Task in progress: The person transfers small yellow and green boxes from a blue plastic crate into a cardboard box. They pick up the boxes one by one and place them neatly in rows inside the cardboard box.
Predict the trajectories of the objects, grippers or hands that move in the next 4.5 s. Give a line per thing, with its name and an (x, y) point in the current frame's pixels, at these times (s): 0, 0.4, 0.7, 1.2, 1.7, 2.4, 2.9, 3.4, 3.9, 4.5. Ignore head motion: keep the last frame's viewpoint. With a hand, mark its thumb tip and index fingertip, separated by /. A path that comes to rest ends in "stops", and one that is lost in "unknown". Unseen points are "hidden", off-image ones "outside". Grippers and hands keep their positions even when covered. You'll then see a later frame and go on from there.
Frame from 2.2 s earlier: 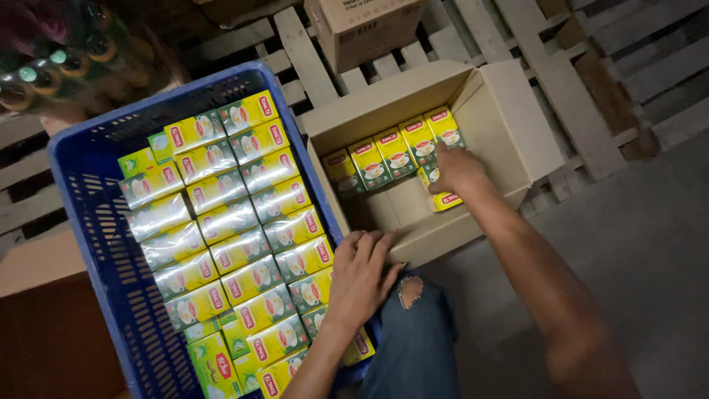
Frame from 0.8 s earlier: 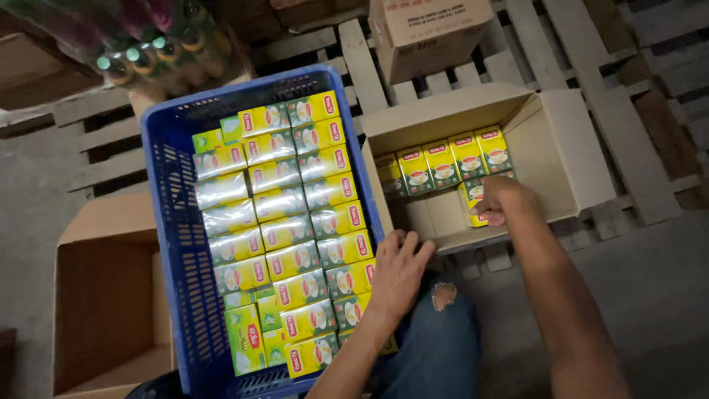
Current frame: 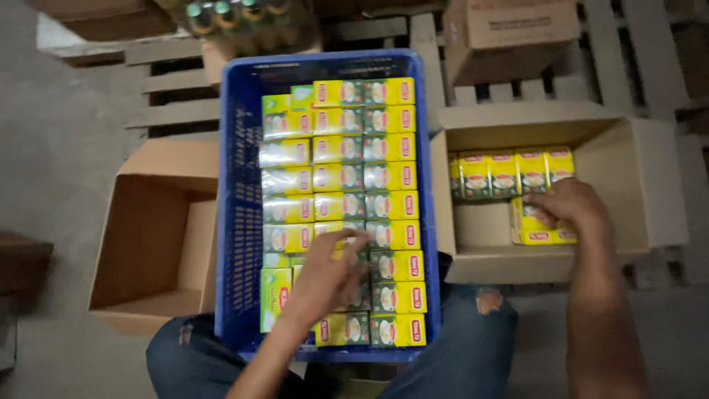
yellow and green tea box: (288, 238) (288, 238) (288, 238) (285, 245) (282, 266) (397, 242) (512, 209) (506, 221) stops
left hand: (364, 264)/(369, 237) (268, 274)/(257, 235) (278, 263)/(265, 229) (275, 266)/(265, 232) (265, 287)/(262, 237) (407, 263)/(405, 193) (468, 251)/(475, 229) (470, 249)/(474, 232) stops
right hand: (524, 197)/(541, 215) (448, 202)/(450, 194) (416, 232)/(416, 228) (393, 229)/(393, 218) (393, 231)/(394, 223) (407, 275)/(429, 250) (507, 208)/(517, 179) (500, 219)/(507, 194) (492, 220)/(505, 211) (496, 229)/(510, 228)

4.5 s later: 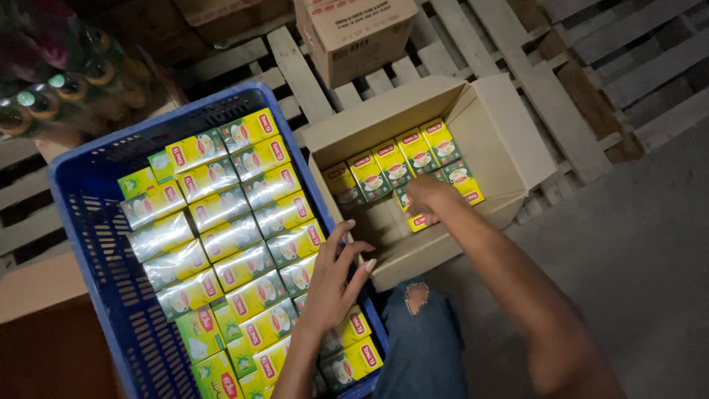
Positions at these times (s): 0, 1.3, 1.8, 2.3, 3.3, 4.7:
yellow and green tea box: (153, 205) (153, 205) (153, 205) (171, 192) (137, 231) (391, 219)
left hand: (369, 264)/(371, 250) (256, 342)/(254, 320) (122, 257)/(111, 240) (164, 212)/(165, 194) (146, 256)/(102, 223) (370, 262)/(364, 245)
right hand: (408, 220)/(419, 214) (275, 301)/(264, 292) (286, 288)/(274, 274) (299, 278)/(289, 264) (290, 288)/(276, 277) (382, 227)/(377, 196)

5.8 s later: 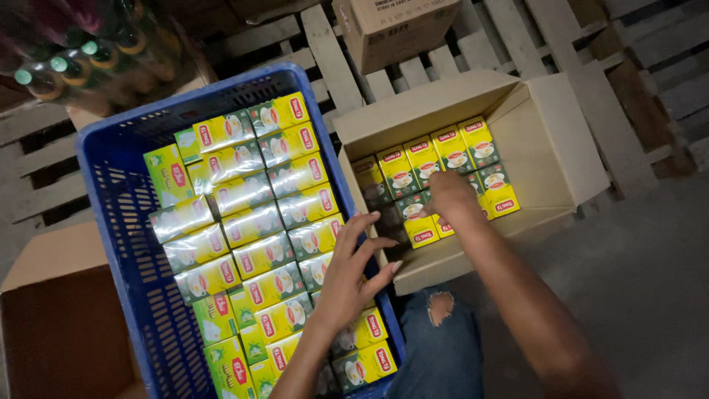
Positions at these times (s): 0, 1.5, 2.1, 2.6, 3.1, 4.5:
yellow and green tea box: (208, 279) (208, 279) (215, 281) (174, 310) (236, 322) (396, 225)
left hand: (400, 264)/(395, 245) (204, 319)/(173, 287) (223, 309)/(190, 275) (179, 336)/(146, 298) (227, 339)/(211, 296) (382, 237)/(347, 184)
right hand: (423, 214)/(433, 206) (302, 307)/(304, 303) (309, 293)/(311, 292) (308, 298)/(310, 290) (337, 286)/(326, 278) (381, 232)/(379, 197)

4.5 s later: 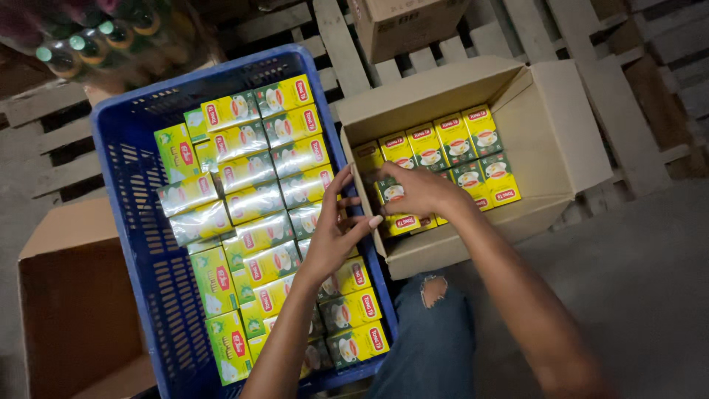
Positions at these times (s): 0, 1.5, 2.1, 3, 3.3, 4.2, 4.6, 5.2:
yellow and green tea box: (395, 207) (390, 213) (390, 217) (393, 223) stops
left hand: (381, 217)/(349, 165) (380, 222)/(351, 173) (380, 223)/(350, 174) (380, 224)/(350, 176) (380, 224)/(350, 177) (378, 229)/(347, 188) (300, 288)/(298, 251) (204, 269)/(177, 225)
right hand: (381, 214)/(381, 181) (391, 207)/(377, 179) (395, 213)/(394, 214) (387, 188)/(385, 155) (385, 194)/(386, 155) (415, 153)/(417, 141) (416, 157)/(417, 154) (315, 259)/(306, 248)

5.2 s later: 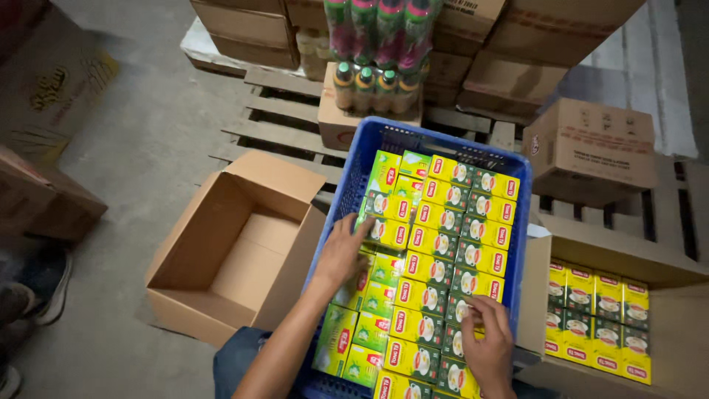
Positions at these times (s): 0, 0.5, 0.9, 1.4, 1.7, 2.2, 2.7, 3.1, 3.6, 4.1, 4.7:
yellow and green tea box: (387, 232) (381, 235) (379, 240) (418, 255) (526, 303) (679, 339) (705, 351) (688, 351) outside outside outside
left hand: (361, 262)/(372, 220) (363, 256)/(365, 220) (381, 262)/(372, 224) (386, 270)/(398, 232) (474, 310)/(493, 272) (585, 325)/(590, 284) (572, 343)/(585, 328) (570, 341)/(580, 329) (570, 340)/(579, 330) (572, 345)/(585, 327) (549, 268)/(576, 239)
right hand: (469, 314)/(466, 300) (472, 310)/(472, 300) (471, 309)/(472, 300) (475, 312)/(471, 303) (525, 345)/(537, 307) (608, 360)/(651, 323) (643, 360)/(639, 322) (633, 357)/(618, 331) (644, 364)/(641, 331) outside (607, 369)/(671, 389)

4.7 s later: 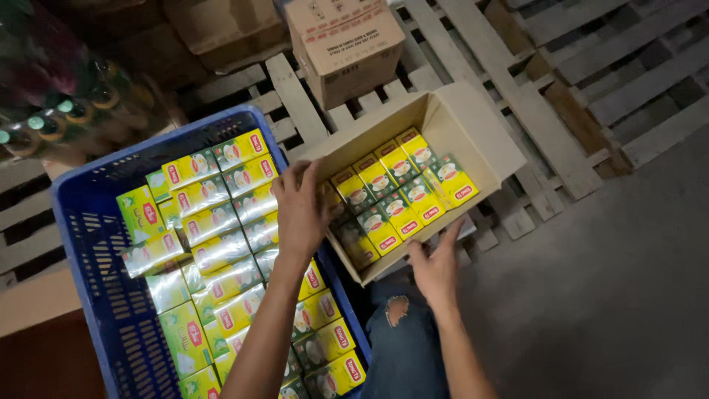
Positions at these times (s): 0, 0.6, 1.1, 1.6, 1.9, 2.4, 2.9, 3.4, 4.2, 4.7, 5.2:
open cardboard box with tea packs: (401, 183) (420, 176) (410, 183) stops
yellow and green tea box: (153, 254) (153, 254) (153, 254) (153, 254) (153, 254) (153, 254) (153, 254) (159, 254) (339, 268) (408, 248) (422, 170)
left hand: (325, 198)/(319, 159) (370, 241)/(370, 209) (403, 278)/(399, 271) (402, 279)/(403, 267) (408, 279)/(403, 262) (288, 349)/(288, 320) (161, 288)/(121, 250) (162, 280)/(134, 250) (325, 293)/(311, 245) (394, 278)/(377, 226) (401, 263)/(380, 223)
right hand: (413, 245)/(464, 220) (479, 193)/(486, 151) (474, 172)/(463, 136) (471, 169)/(471, 140) (469, 169)/(468, 149) (365, 248)/(360, 236) (298, 291)/(291, 279) (302, 294)/(294, 280) (364, 293)/(374, 243) (382, 266)/(402, 225) (406, 193)/(416, 158)

